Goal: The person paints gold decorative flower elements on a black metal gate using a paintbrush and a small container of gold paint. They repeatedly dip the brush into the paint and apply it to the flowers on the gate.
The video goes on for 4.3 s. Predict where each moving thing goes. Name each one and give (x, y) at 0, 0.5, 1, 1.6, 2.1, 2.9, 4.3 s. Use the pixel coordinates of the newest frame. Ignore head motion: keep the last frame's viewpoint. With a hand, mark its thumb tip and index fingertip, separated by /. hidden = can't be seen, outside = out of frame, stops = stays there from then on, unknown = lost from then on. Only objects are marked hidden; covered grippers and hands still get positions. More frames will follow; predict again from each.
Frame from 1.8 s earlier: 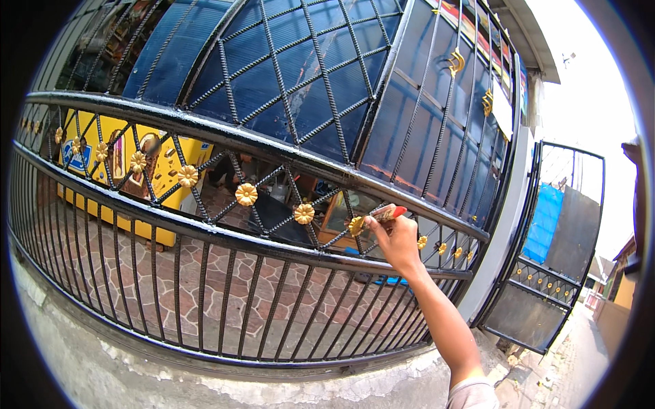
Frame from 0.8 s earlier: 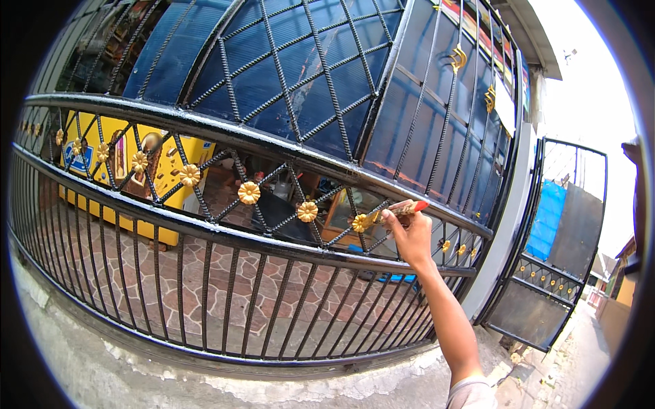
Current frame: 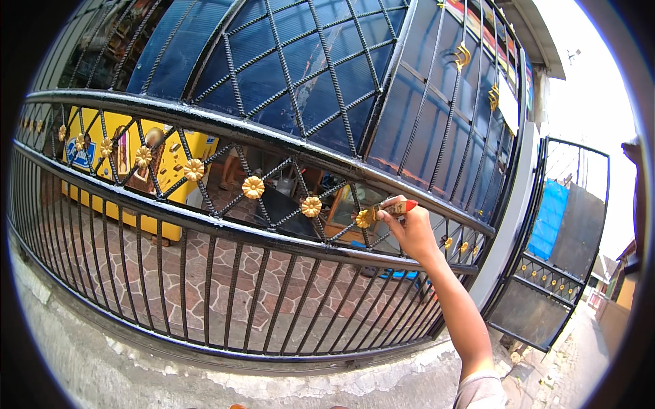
paintbrush with red-tipped handle: (391, 209) (389, 209) (396, 214) (390, 225) (389, 223) (386, 233) (396, 212)
right hand: (382, 216)/(387, 209) (382, 214)/(387, 207) (386, 220)/(390, 215) (380, 229)/(384, 222) (376, 229)/(381, 220) (372, 235)/(381, 227) (381, 216)/(388, 215)

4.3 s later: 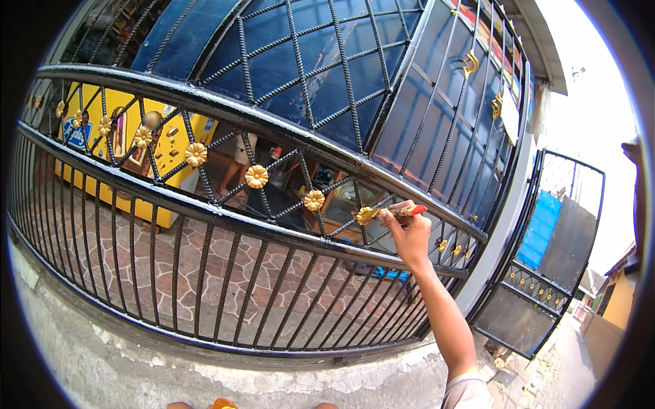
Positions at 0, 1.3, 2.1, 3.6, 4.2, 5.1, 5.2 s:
paintbrush with red-tipped handle: (397, 211) (404, 236) (402, 238) (399, 237) (393, 240) (397, 246) (396, 245)
right hand: (382, 214)/(389, 213) (397, 239)/(399, 229) (397, 243)/(398, 231) (392, 240)/(394, 229) (384, 240)/(388, 228) (389, 242)/(394, 235) (389, 241)/(393, 235)

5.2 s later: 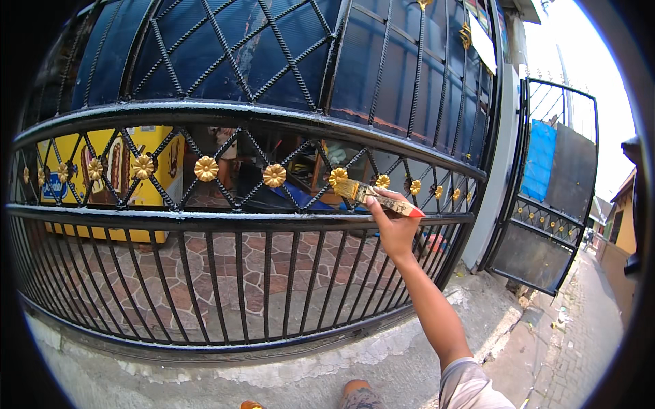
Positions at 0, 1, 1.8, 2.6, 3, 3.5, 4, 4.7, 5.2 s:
paintbrush with red-tipped handle: (381, 199) (385, 166) (375, 170) (379, 195) (390, 186) (381, 191) (375, 202) (363, 200) (371, 184)
right hand: (371, 197)/(376, 189) (368, 165)/(371, 167) (367, 166)/(370, 166) (372, 192)/(375, 182) (378, 189)/(381, 178) (374, 198)/(374, 185) (370, 206)/(367, 194) (355, 204)/(360, 192) (359, 186)/(364, 175)

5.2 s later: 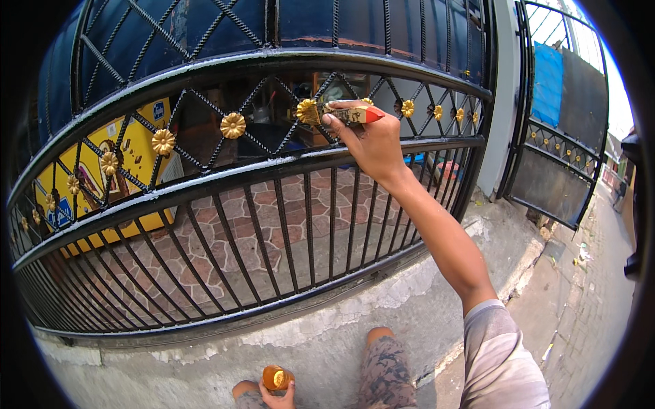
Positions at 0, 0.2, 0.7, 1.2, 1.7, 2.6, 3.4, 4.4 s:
paintbrush with red-tipped handle: (346, 115) (377, 108) (373, 316) (374, 318) (370, 309) (394, 139) (360, 290) hidden
small orange cup of gold paint: (276, 378) (277, 380) (273, 375) (269, 370) (264, 364) (267, 378) (257, 354) hidden
left hand: (293, 380)/(266, 374) (295, 382)/(267, 375) (304, 392)/(278, 383) (311, 382)/(286, 374) (282, 372)/(258, 365) (292, 383)/(259, 382) (277, 358)/(248, 349) (254, 397)/(224, 393)
right hand: (331, 120)/(337, 106) (367, 109)/(369, 103) (378, 312)/(376, 313) (381, 322)/(382, 322) (375, 309)/(374, 310) (388, 143)/(394, 136) (365, 291)/(360, 284) (306, 334)/(303, 333)

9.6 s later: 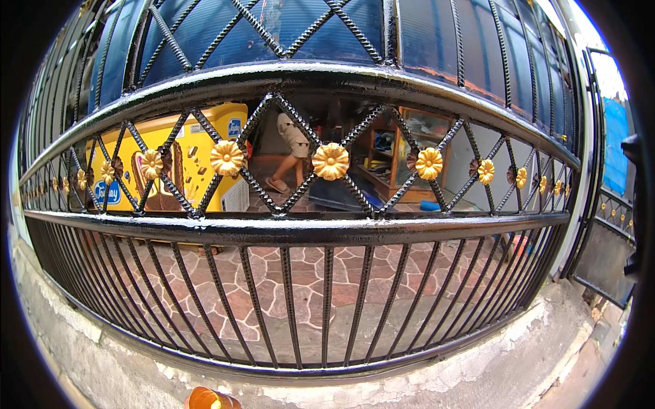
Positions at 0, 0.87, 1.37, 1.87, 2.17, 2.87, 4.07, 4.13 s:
paintbrush with red-tipped handle: hidden (267, 366) (270, 374) (290, 370) (300, 373) outside outside outside
small orange cup of gold paint: (213, 401) outside outside outside outside outside outside outside
left hand: outside/(205, 395) outside outside outside outside outside outside outside
right hand: outside (268, 364)/(274, 355) (276, 367)/(271, 361) (286, 369)/(280, 361) (301, 375)/(293, 361) outside outside outside

